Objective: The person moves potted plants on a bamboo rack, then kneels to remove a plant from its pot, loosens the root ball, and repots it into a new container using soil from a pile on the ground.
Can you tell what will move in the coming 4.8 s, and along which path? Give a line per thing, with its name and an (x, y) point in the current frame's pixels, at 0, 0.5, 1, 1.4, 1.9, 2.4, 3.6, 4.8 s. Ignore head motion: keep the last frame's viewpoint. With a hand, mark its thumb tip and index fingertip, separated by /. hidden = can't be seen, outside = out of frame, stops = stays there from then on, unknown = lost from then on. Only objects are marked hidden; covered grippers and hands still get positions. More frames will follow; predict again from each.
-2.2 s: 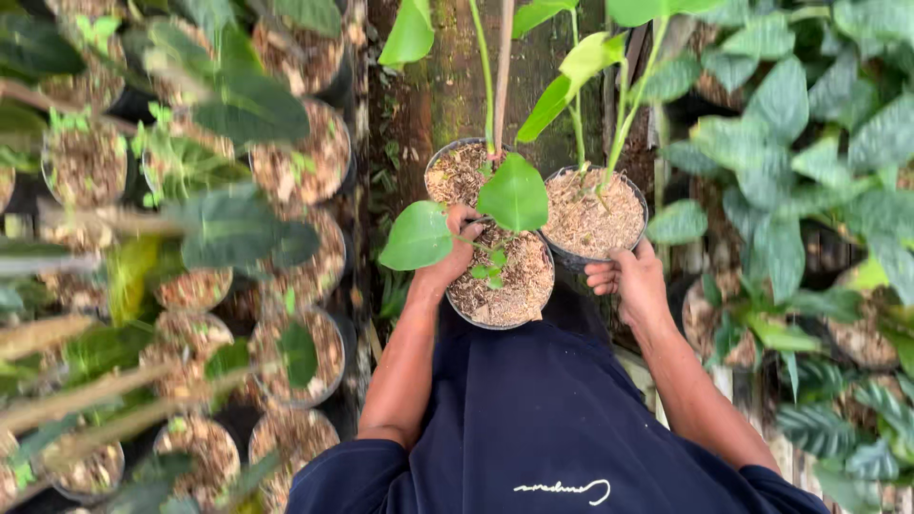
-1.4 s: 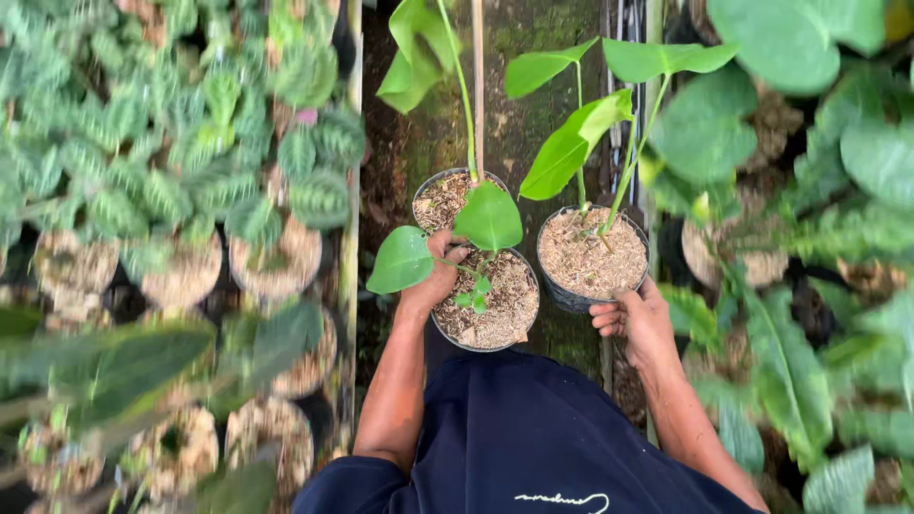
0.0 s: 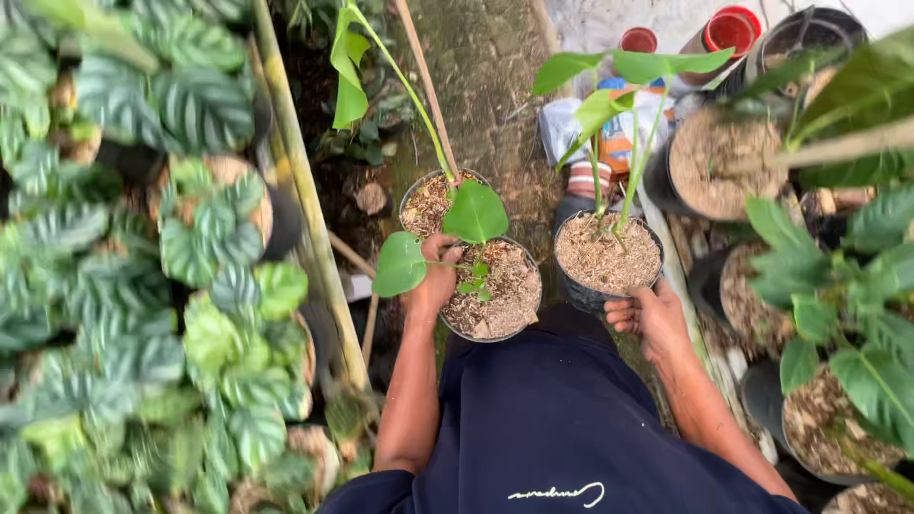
small black plastic pot: (491, 291) (509, 61) outside outside outside outside outside outside
small two-leaf plant: (443, 246) outside outside outside outside outside outside outside
potted plant with wooden stake: (438, 204) outside outside outside outside outside outside outside
potted large-leaf plant: (607, 258) (649, 72) outside outside outside outside outside outside
small leafy weed sprig: (476, 281) (502, 33) outside outside outside outside outside outside
left hand: (456, 251)/(450, 243) (490, 3)/outside outside outside outside outside outside outside
right hand: (632, 284)/(627, 270) (669, 56)/(669, 60) outside outside outside outside outside outside

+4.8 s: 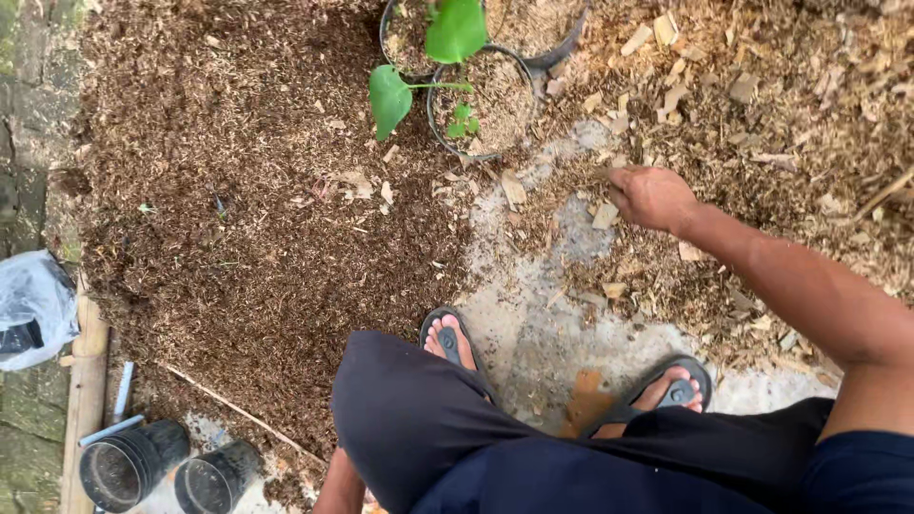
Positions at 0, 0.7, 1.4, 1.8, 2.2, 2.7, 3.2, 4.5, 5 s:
left hand: (408, 383)/(401, 394) (414, 388)/(403, 393) (418, 389)/(405, 387) (430, 364)/(411, 351) (489, 317)/(472, 272) (626, 305)/(643, 266) (662, 237)/(643, 154) (722, 255)/(674, 187) outside
right hand: (612, 179)/(596, 164) (626, 194)/(610, 177) (630, 193)/(617, 177) (609, 314)/(580, 301) (824, 221)/(819, 171) outside outside (910, 42)/outside outside

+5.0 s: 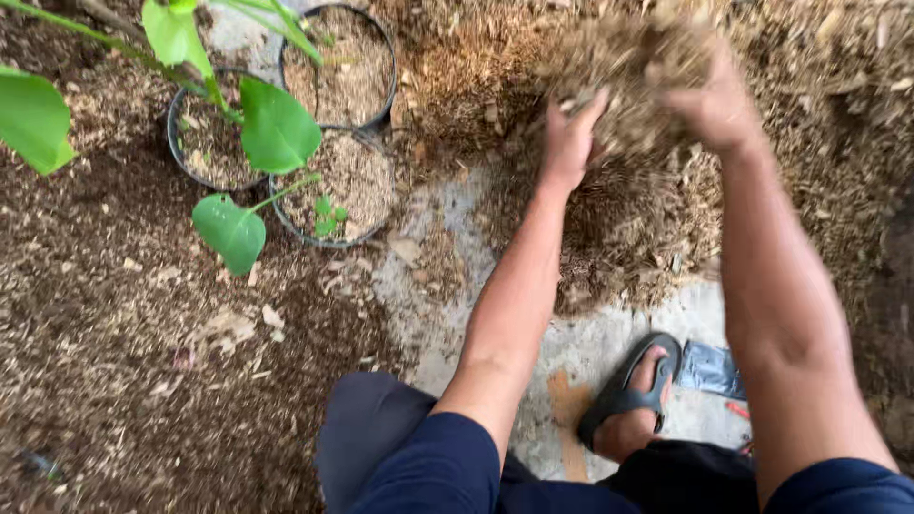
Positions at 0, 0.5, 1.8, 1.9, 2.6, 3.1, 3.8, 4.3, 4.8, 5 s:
small black plastic pot: (334, 187) (334, 187) (89, 371) (32, 395) outside outside outside stops
small two-leaf plant: (263, 183) (263, 183) (219, 273) (163, 269) (81, 354) outside outside outside outside outside
small leafy weed sprig: (328, 217) (328, 217) hidden hidden (18, 472) outside outside outside stops
left hand: (604, 99)/(598, 99) (388, 258)/(384, 256) outside outside outside outside outside outside outside outside
right hand: (643, 97)/(670, 30) (330, 227)/(336, 193) (44, 459)/(13, 463) (17, 501)/outside outside outside outside outside outside outside

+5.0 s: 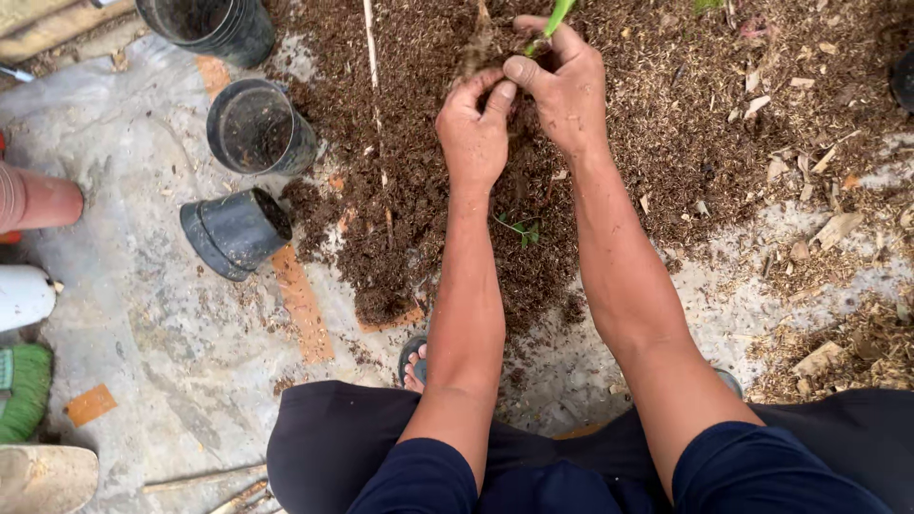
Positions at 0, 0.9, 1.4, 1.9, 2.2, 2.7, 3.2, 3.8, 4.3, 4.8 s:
small two-leaf plant: (540, 34) (596, 59) (600, 61) (776, 88) (850, 64) stops
left hand: (508, 85)/(502, 75) (507, 78)/(495, 50) (501, 69)/(475, 37) (478, 69)/(474, 50) (485, 59)/(445, 38) (468, 69)/(468, 66) (487, 126)/(483, 121) (518, 173)/(514, 171) (598, 199)/(572, 207) (491, 137)/(489, 133)
right hand: (502, 67)/(519, 25) (623, 15)/(601, 28) (632, 26)/(619, 27) (819, 38)/(802, 56) (712, 79)/(731, 40) (533, 85)/(532, 51) (709, 28)/(689, 51) (711, 63)/(718, 58) (668, 87)/(678, 74) (600, 89)/(604, 76)

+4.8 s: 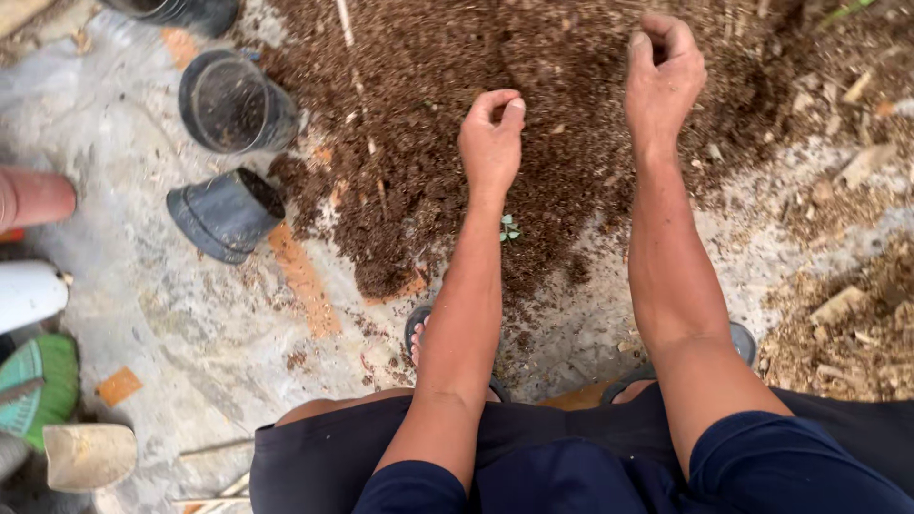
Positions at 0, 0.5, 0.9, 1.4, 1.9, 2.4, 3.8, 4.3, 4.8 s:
small black plastic pot: (226, 214) (226, 214) (226, 214) (226, 214) (199, 178) (328, 189) (225, 115) (233, 117) (233, 117)
thin bamboo stick: (360, 97) (360, 97) (284, 116) (113, 456) stops
small leafy weed sprig: (508, 227) (508, 227) (508, 227) (508, 227) (508, 227) (508, 227) (508, 227) (508, 227) (460, 226)
left hand: (517, 102)/(515, 96) (364, 198)/(335, 200) (309, 184)/(295, 182) (198, 265)/(160, 313) (123, 209)/(118, 203) (281, 231)/(291, 214) (236, 156)/(227, 139) (394, 189)/(396, 189) (441, 215)/(438, 214)
right hand: (642, 35)/(647, 20) (560, 45)/(552, 34) (548, 26)/(532, 10) (439, 87)/(427, 74) (415, 139)/(406, 126) (501, 134)/(497, 118) (441, 17)/outside (661, 145)/(652, 130) (657, 239)/(636, 219)

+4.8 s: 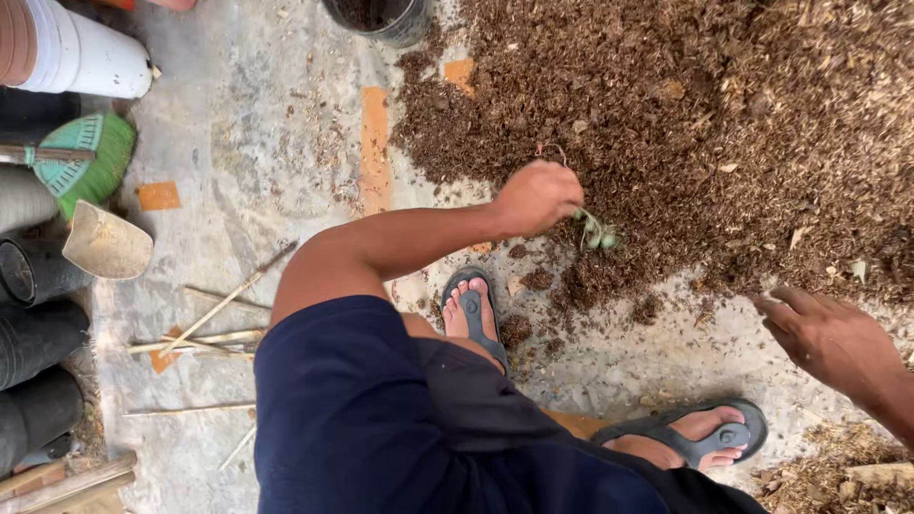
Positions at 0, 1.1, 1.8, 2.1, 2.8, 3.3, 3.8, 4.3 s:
small leafy weed sprig: (596, 230) (771, 294) hidden hidden outside hidden hidden hidden
left hand: (575, 208)/(571, 205) (723, 291)/(715, 286) (710, 312)/(736, 308) (705, 321)/(741, 319) (730, 362)/(751, 355) (745, 378)/(760, 370) (782, 390)/(775, 371) (804, 409)/(792, 395)
right hand: (771, 335)/(756, 304) (798, 305)/(799, 292) (832, 373)/(834, 363) (845, 401)/(838, 390) outside outside outside outside

